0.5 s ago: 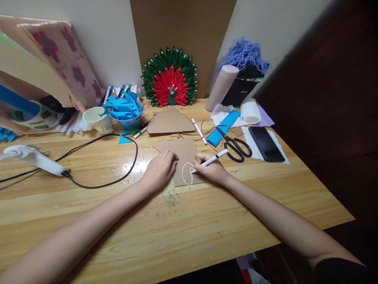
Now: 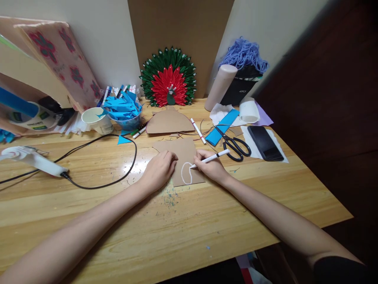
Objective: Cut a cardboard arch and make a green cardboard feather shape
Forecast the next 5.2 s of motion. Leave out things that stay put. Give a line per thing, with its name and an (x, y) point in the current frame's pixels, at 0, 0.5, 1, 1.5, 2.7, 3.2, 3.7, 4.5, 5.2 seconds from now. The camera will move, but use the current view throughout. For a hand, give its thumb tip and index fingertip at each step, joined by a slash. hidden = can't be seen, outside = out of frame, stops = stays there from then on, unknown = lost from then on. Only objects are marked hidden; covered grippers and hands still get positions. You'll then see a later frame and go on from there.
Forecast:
left hand: (175, 162)/(175, 160) (175, 161)/(176, 160) (174, 162)/(176, 160) (174, 162)/(176, 160) (174, 162)/(176, 160) (175, 162)/(176, 160) (175, 162)/(176, 160) (175, 162)/(176, 160) (167, 159)/(166, 156)

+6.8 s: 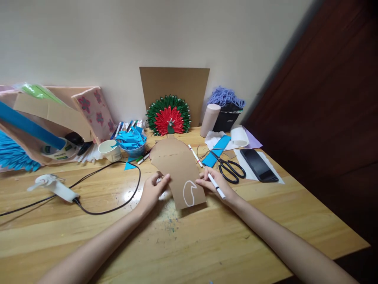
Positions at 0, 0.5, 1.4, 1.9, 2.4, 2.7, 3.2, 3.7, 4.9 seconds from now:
white paint marker with black band: (214, 183) (212, 183) (205, 195) (205, 197) (205, 197) (205, 199) (204, 197) (204, 198) (207, 202)
cardboard piece with white drawing: (182, 177) (180, 184) (178, 185) stops
left hand: (169, 175)/(169, 179) (169, 173)/(162, 187) unknown
right hand: (197, 180)/(206, 180) (199, 174)/(205, 176) (190, 193)/(192, 194) (190, 196)/(191, 196) (190, 198)/(191, 198) (189, 201)/(191, 200) (189, 201)/(191, 201) (190, 203)/(191, 203) (192, 201)/(192, 201)

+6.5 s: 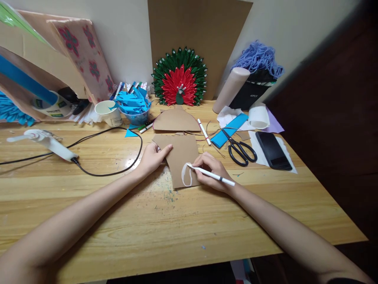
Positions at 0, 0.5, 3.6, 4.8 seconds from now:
left hand: (174, 147)/(167, 155) (174, 147)/(168, 154) (173, 145)/(172, 149) (173, 145)/(170, 151)
right hand: (196, 172)/(195, 171) (197, 173)/(197, 173) (195, 180)/(198, 179) (197, 170)/(197, 170)

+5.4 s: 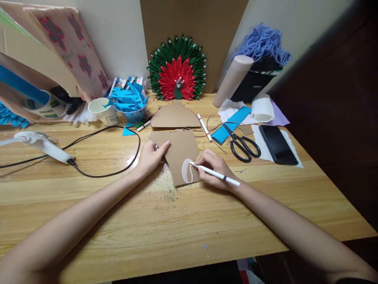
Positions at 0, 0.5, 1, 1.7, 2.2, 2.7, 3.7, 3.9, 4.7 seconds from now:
white paint marker with black band: (215, 174) (216, 176) (215, 175) (214, 172) (215, 177) (214, 173) (215, 164) (215, 165) (207, 170)
cardboard piece with white drawing: (178, 155) (178, 156) (178, 155) (178, 155) (179, 156) (179, 156) (178, 149) (177, 149) (177, 144)
left hand: (171, 143)/(170, 148) (171, 144)/(167, 152) (171, 143)/(164, 154) (171, 142)/(169, 149) (171, 142)/(169, 148) (171, 142)/(167, 151) (168, 142)/(168, 148) (177, 152)/(176, 151) (174, 148)/(175, 145)

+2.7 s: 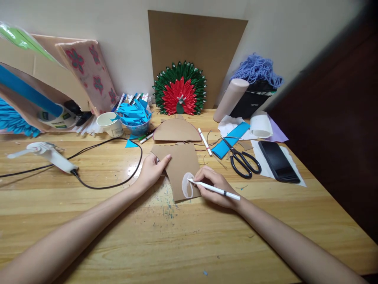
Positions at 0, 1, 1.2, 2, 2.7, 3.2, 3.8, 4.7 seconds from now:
white paint marker with black band: (214, 189) (215, 180) (215, 181) (207, 186) (206, 184) (206, 184) (203, 186) (207, 182)
cardboard piece with white drawing: (180, 170) (178, 163) (178, 163) (177, 158) stops
left hand: (172, 156)/(168, 164) (170, 156)/(169, 161) (177, 166)/(177, 164) (175, 161)/(176, 159) stops
right hand: (198, 184)/(197, 183) (200, 180)/(197, 178) (199, 182)/(196, 178) (196, 185)/(192, 184) (196, 187)/(190, 183) (196, 187)/(189, 183) (197, 189)/(186, 183) (199, 182)/(190, 182)

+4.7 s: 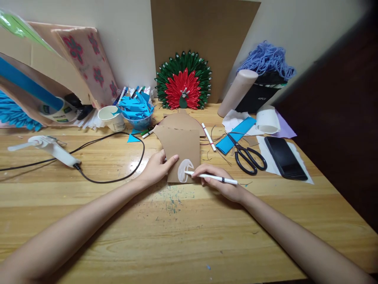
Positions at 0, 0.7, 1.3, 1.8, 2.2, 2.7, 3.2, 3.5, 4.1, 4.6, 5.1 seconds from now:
right hand: (203, 178)/(194, 177) (205, 176)/(196, 178) (205, 174)/(196, 176) (205, 174)/(197, 176) (204, 176)/(197, 179) (204, 179)/(197, 182) (203, 182)/(194, 184) (202, 183)/(194, 185) (202, 183)/(193, 184) (203, 180)/(195, 182) (204, 180)/(196, 182)

